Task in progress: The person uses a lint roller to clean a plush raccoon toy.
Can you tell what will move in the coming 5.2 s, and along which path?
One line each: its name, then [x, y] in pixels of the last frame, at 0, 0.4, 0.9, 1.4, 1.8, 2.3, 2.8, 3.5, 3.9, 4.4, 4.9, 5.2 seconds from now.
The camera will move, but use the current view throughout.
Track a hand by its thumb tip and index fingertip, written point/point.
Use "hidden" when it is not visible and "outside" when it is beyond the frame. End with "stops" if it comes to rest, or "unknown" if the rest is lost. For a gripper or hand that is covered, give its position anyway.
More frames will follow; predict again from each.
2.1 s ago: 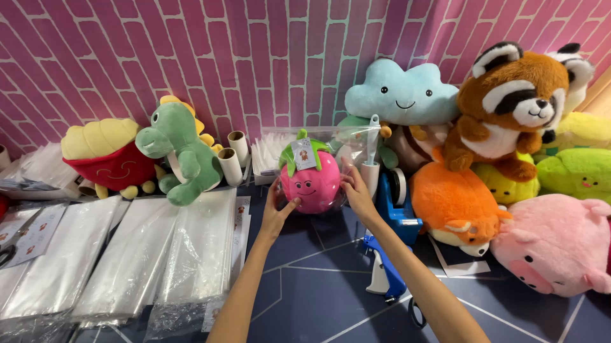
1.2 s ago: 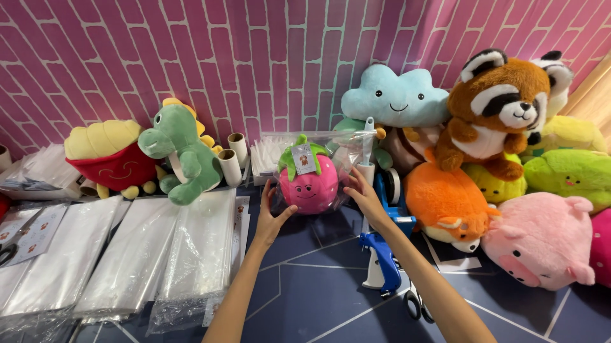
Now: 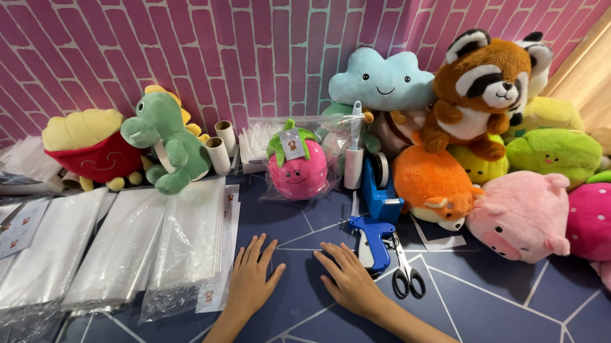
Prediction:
brown raccoon plush: [477, 95] [477, 95] [477, 95] [477, 95] [477, 95] [507, 88] [517, 86] [304, 223] [275, 257] [275, 260] [285, 258] [284, 256]
left hand: [283, 267]/[273, 241] [283, 266]/[277, 242] [275, 260]/[274, 251] [389, 198]/[392, 185] [442, 150]/[427, 129] [460, 144]/[451, 120] [460, 136]/[459, 113] [284, 254]/[278, 232] [261, 282]/[251, 257] [261, 279]/[256, 262] [261, 276]/[254, 264] [266, 276]/[260, 264]
right hand: [323, 278]/[316, 252] [328, 276]/[317, 256] [392, 244]/[386, 227] [549, 152]/[538, 137] [537, 134]/[540, 123] [496, 144]/[497, 136] [514, 143]/[526, 119] [340, 263]/[339, 230] [319, 285]/[319, 256] [321, 280]/[314, 266] [366, 238]/[363, 231] [369, 239]/[365, 236]

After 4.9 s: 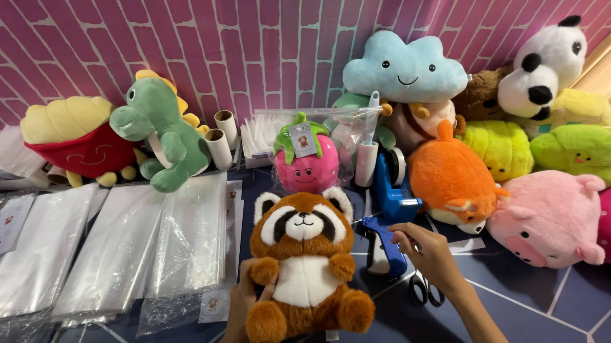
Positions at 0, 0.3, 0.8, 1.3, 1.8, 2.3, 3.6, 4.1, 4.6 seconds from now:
brown raccoon plush: [305, 262] [305, 261] [306, 260] [305, 257] [302, 249] [297, 246] [297, 277] [301, 267] [304, 266]
lint roller with light blue handle: [368, 143] [368, 143] [368, 143] [368, 143] [374, 137] [379, 144] [388, 197] [413, 195] [408, 210]
left hand: [275, 279]/[267, 265] [282, 279]/[274, 265] [281, 278]/[268, 259] [278, 280]/[266, 261] [275, 275]/[263, 263] [267, 265]/[266, 261] [276, 282]/[265, 261] [275, 280]/[263, 259] [274, 273]/[263, 260]
right hand: [394, 238]/[390, 230] [396, 239]/[391, 235] [403, 208]/[397, 205] [390, 96]/[378, 76] [387, 101]/[379, 83] [388, 117]/[387, 95] [426, 225]/[418, 228] [416, 249]/[402, 233] [387, 235]/[388, 243]

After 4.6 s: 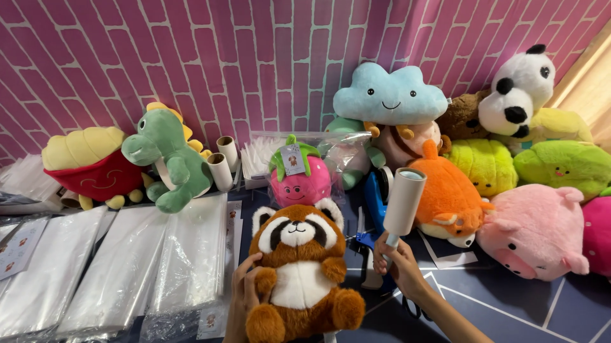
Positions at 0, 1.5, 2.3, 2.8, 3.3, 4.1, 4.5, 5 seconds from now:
brown raccoon plush: [301, 268] [293, 262] [280, 254] [281, 253] [285, 256] stops
lint roller with light blue handle: [398, 221] [350, 245] [345, 255] [347, 249] [347, 252] [346, 256] [348, 255] [358, 246]
left hand: [277, 282]/[267, 271] [322, 328]/[331, 294] [292, 327]/[300, 290] [294, 282]/[272, 252] [293, 302]/[281, 256] stops
right hand: [379, 244]/[381, 252] [364, 271]/[358, 267] [359, 277]/[358, 277] [358, 276]/[357, 277] [358, 280]/[357, 280] [355, 281]/[352, 287] [356, 282]/[353, 287] [363, 268]/[357, 284]

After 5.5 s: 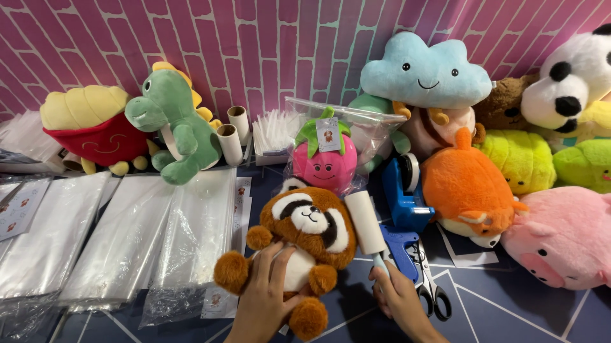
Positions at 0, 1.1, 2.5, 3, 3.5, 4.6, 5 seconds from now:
lint roller with light blue handle: [371, 241] [360, 252] [372, 241] [369, 243] [355, 258] [368, 245] [364, 250]
right hand: [377, 269]/[370, 282] [370, 279]/[365, 284] [379, 265]/[368, 282] [376, 270]/[368, 284] [366, 288]/[363, 291] [376, 273]/[366, 285] [372, 280]/[365, 283]

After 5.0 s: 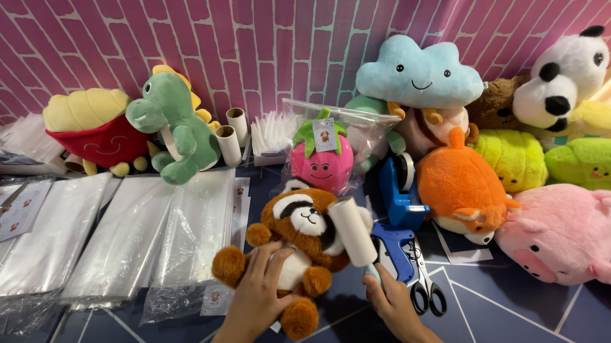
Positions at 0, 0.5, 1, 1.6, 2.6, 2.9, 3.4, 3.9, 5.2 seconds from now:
brown raccoon plush: [293, 251] [288, 257] [289, 260] [292, 262] [295, 280] [291, 277] [300, 271] [300, 270] [297, 260]
lint roller with light blue handle: [360, 248] [355, 257] [362, 259] [369, 246] [378, 257] [386, 276] [386, 280] [386, 282] [378, 258]
left hand: [295, 297]/[293, 252] [272, 292]/[278, 257] [267, 296]/[280, 263] [269, 297]/[282, 263] [306, 286]/[295, 243] [303, 288]/[304, 242] [300, 283]/[306, 243] [283, 286]/[296, 255] [276, 281]/[291, 247]
right hand: [368, 277]/[361, 281] [373, 280]/[369, 279] [380, 275]/[376, 277] [387, 265]/[384, 267] [400, 270]/[400, 273] [407, 286]/[398, 276] [408, 294]/[403, 284] [406, 295]/[398, 287] [387, 285]/[379, 298]

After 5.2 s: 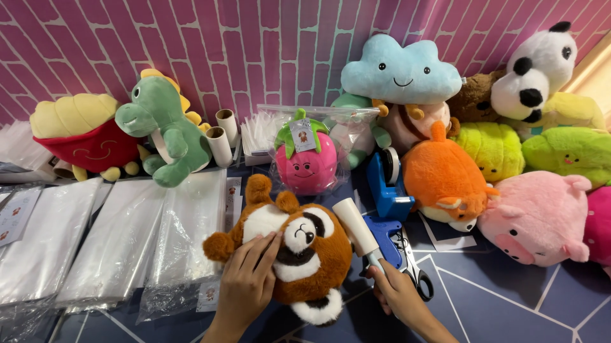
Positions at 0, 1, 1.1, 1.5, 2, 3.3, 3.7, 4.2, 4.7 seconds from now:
lint roller with light blue handle: [365, 243] [364, 242] [364, 240] [361, 241] [356, 244] [355, 248] [347, 295] [354, 266] [366, 234]
left hand: [267, 268]/[279, 234] [288, 280]/[274, 239] [288, 280]/[274, 240] [289, 278]/[274, 238] [288, 275]/[275, 237] [260, 255]/[268, 232] [258, 263]/[272, 228] stops
right hand: [373, 268]/[367, 281] [374, 263]/[366, 277] [375, 263]/[365, 275] [374, 264]/[365, 276] [374, 263]/[364, 270] [371, 262]/[373, 261] [370, 302]/[376, 293] [376, 281]/[385, 274] [381, 258]/[388, 246]

